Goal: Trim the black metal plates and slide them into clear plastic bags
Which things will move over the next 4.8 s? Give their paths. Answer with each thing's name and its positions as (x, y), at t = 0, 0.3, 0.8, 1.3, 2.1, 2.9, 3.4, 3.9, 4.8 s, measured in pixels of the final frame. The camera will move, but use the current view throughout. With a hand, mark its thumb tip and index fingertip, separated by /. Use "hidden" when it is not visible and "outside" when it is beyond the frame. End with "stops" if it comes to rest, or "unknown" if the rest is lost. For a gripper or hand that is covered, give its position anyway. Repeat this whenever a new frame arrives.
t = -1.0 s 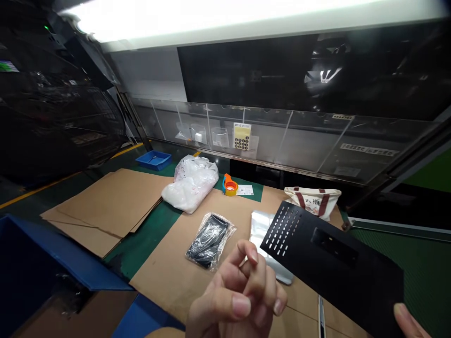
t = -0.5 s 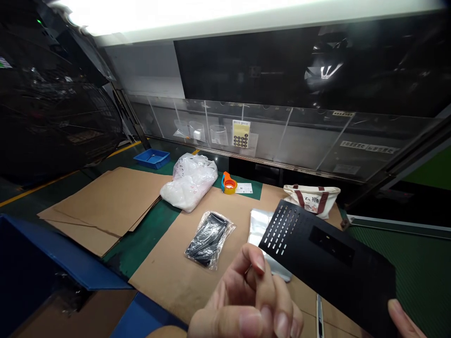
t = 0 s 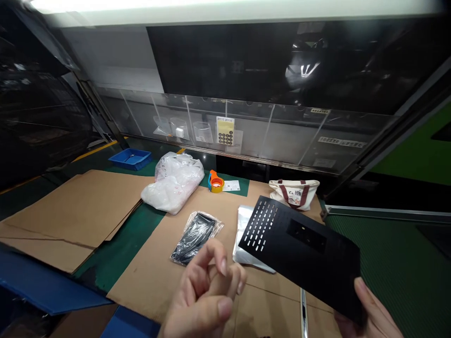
black perforated plate: (303, 250) (299, 248) (297, 249) (296, 249) (298, 252) (280, 272) (271, 279) (314, 250) (310, 272)
left hand: (234, 301)/(221, 274) (228, 282)/(217, 265) (263, 298)/(268, 271) (264, 329)/(284, 310) (255, 318)/(273, 306) (220, 235)/(229, 222) (218, 241)/(221, 217) (242, 238)/(246, 227) (246, 251)/(248, 252)
right hand: (356, 280)/(347, 269) (355, 277)/(346, 265) (358, 280)/(349, 266) (360, 282)/(351, 266) (366, 284)/(355, 268) (348, 286)/(330, 270) (353, 335)/(321, 304) (326, 291)/(322, 285) (321, 307)/(319, 307)

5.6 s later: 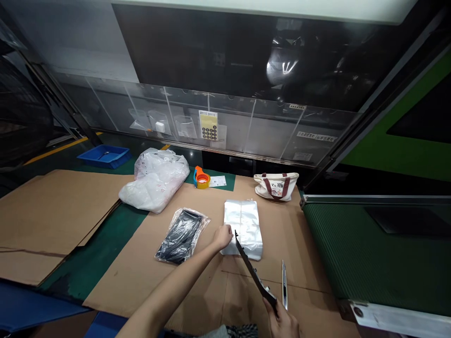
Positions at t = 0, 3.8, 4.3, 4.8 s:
black perforated plate: (254, 272) hidden hidden (281, 239)
clear plastic bag: (234, 235) (230, 252) (240, 237) (280, 237)
left hand: (235, 231)/(231, 234) (238, 267)/(241, 264) (239, 256)/(241, 260) (255, 278)/(255, 284)

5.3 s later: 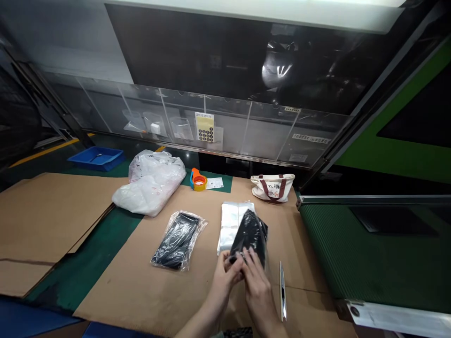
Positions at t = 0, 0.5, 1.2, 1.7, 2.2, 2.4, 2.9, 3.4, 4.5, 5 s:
black perforated plate: (250, 239) (197, 247) (189, 241) (185, 243) (186, 239) stops
black perforated plate: (393, 221) (393, 221) (393, 221) (393, 221) (393, 221) (393, 221) (393, 221) (393, 221) (393, 221) (384, 213)
stack of clear plastic bags: (233, 225) (233, 225) (233, 225) (233, 225) (241, 213) (243, 201) (240, 206) stops
clear plastic bag: (250, 239) (197, 247) (189, 241) (185, 243) (186, 239) stops
left hand: (240, 264)/(235, 260) (192, 261)/(190, 269) (172, 254)/(171, 263) (203, 233)/(200, 233) (235, 211)/(234, 213) (237, 200)/(233, 200) (228, 204)/(217, 199) (242, 198)/(241, 184) unknown
right hand: (249, 276)/(238, 257) (210, 298)/(198, 296) (228, 288)/(224, 285) (257, 232)/(259, 232) (246, 212)/(245, 213) (249, 203)/(249, 204) (249, 207)/(258, 210) (251, 197)/(256, 185) (335, 215)/(349, 216) (375, 218)/(374, 222)

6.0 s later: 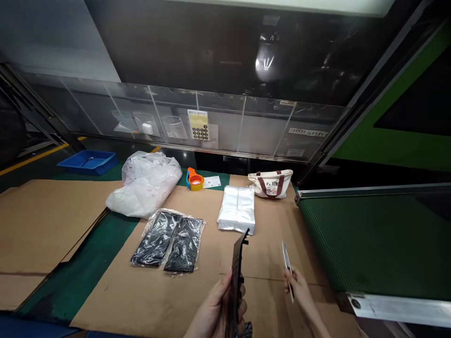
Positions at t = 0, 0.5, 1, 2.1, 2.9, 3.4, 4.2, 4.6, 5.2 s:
black perforated plate: (236, 282) (237, 294) (235, 296) (233, 295) (224, 278) (229, 277) (236, 276) (254, 290) (238, 280)
silver utility knife: (288, 269) (276, 266) (269, 266) (264, 262) (249, 275) (281, 259) hidden hidden hidden
left hand: (239, 276)/(239, 280) (242, 283)/(238, 289) (242, 288)/(238, 288) (233, 276)/(240, 288) (231, 280)/(232, 289) unknown
right hand: (285, 267)/(284, 271) (299, 290)/(277, 259) (299, 288)/(273, 255) (304, 288)/(277, 252) (305, 307)/(276, 271) (290, 274)/(286, 258) (288, 276)/(266, 268) (309, 273)/(286, 269) (297, 299)/(275, 279)

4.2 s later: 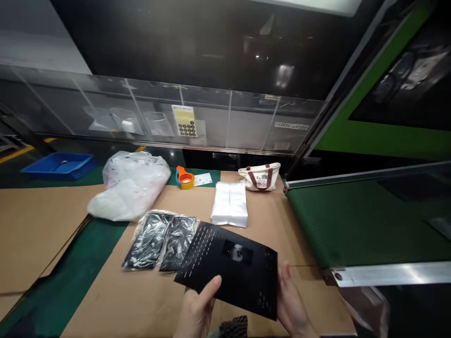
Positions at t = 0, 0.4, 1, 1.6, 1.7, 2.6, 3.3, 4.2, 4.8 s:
black perforated plate: (231, 269) (247, 280) (232, 268) (274, 229) (277, 231) (269, 237) (264, 238) (264, 239) (258, 240)
left hand: (219, 275)/(211, 255) (188, 272)/(197, 256) (155, 257)/(188, 230) (210, 221)/(215, 214) (216, 220)/(221, 217) (223, 219)/(225, 219) (222, 219)/(224, 217) (221, 217)/(221, 218) (223, 218)/(224, 220)
right hand: (279, 261)/(259, 256) (296, 256)/(277, 255) (287, 279)/(267, 263) (279, 256)/(278, 258) (281, 258)/(281, 263) (270, 263)/(268, 269) (265, 264)/(263, 273) (265, 265)/(262, 275) (261, 265)/(259, 274)

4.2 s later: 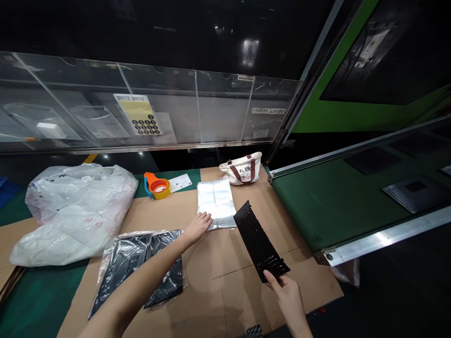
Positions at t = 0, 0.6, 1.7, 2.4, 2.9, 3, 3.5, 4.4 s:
black perforated plate: (259, 241) (254, 244) (232, 242) (227, 242) (230, 242) (229, 243) (227, 240) (233, 270)
clear plastic bag: hidden hidden (214, 208) (213, 209) (214, 209) (213, 209) (213, 209) (212, 227)
left hand: (209, 224)/(209, 226) (212, 225)/(213, 227) (212, 215)/(208, 216) (211, 210)/(210, 213) (212, 216)/(209, 215) (210, 212)/(209, 215) (206, 205)/(207, 210) (202, 249)/(204, 235)
right hand: (266, 273)/(264, 281) (262, 274)/(261, 282) (242, 262)/(240, 265) (238, 263)/(238, 270) (239, 263)/(242, 277) (239, 264)/(239, 272) (237, 260)/(234, 262) (247, 291)/(246, 288)

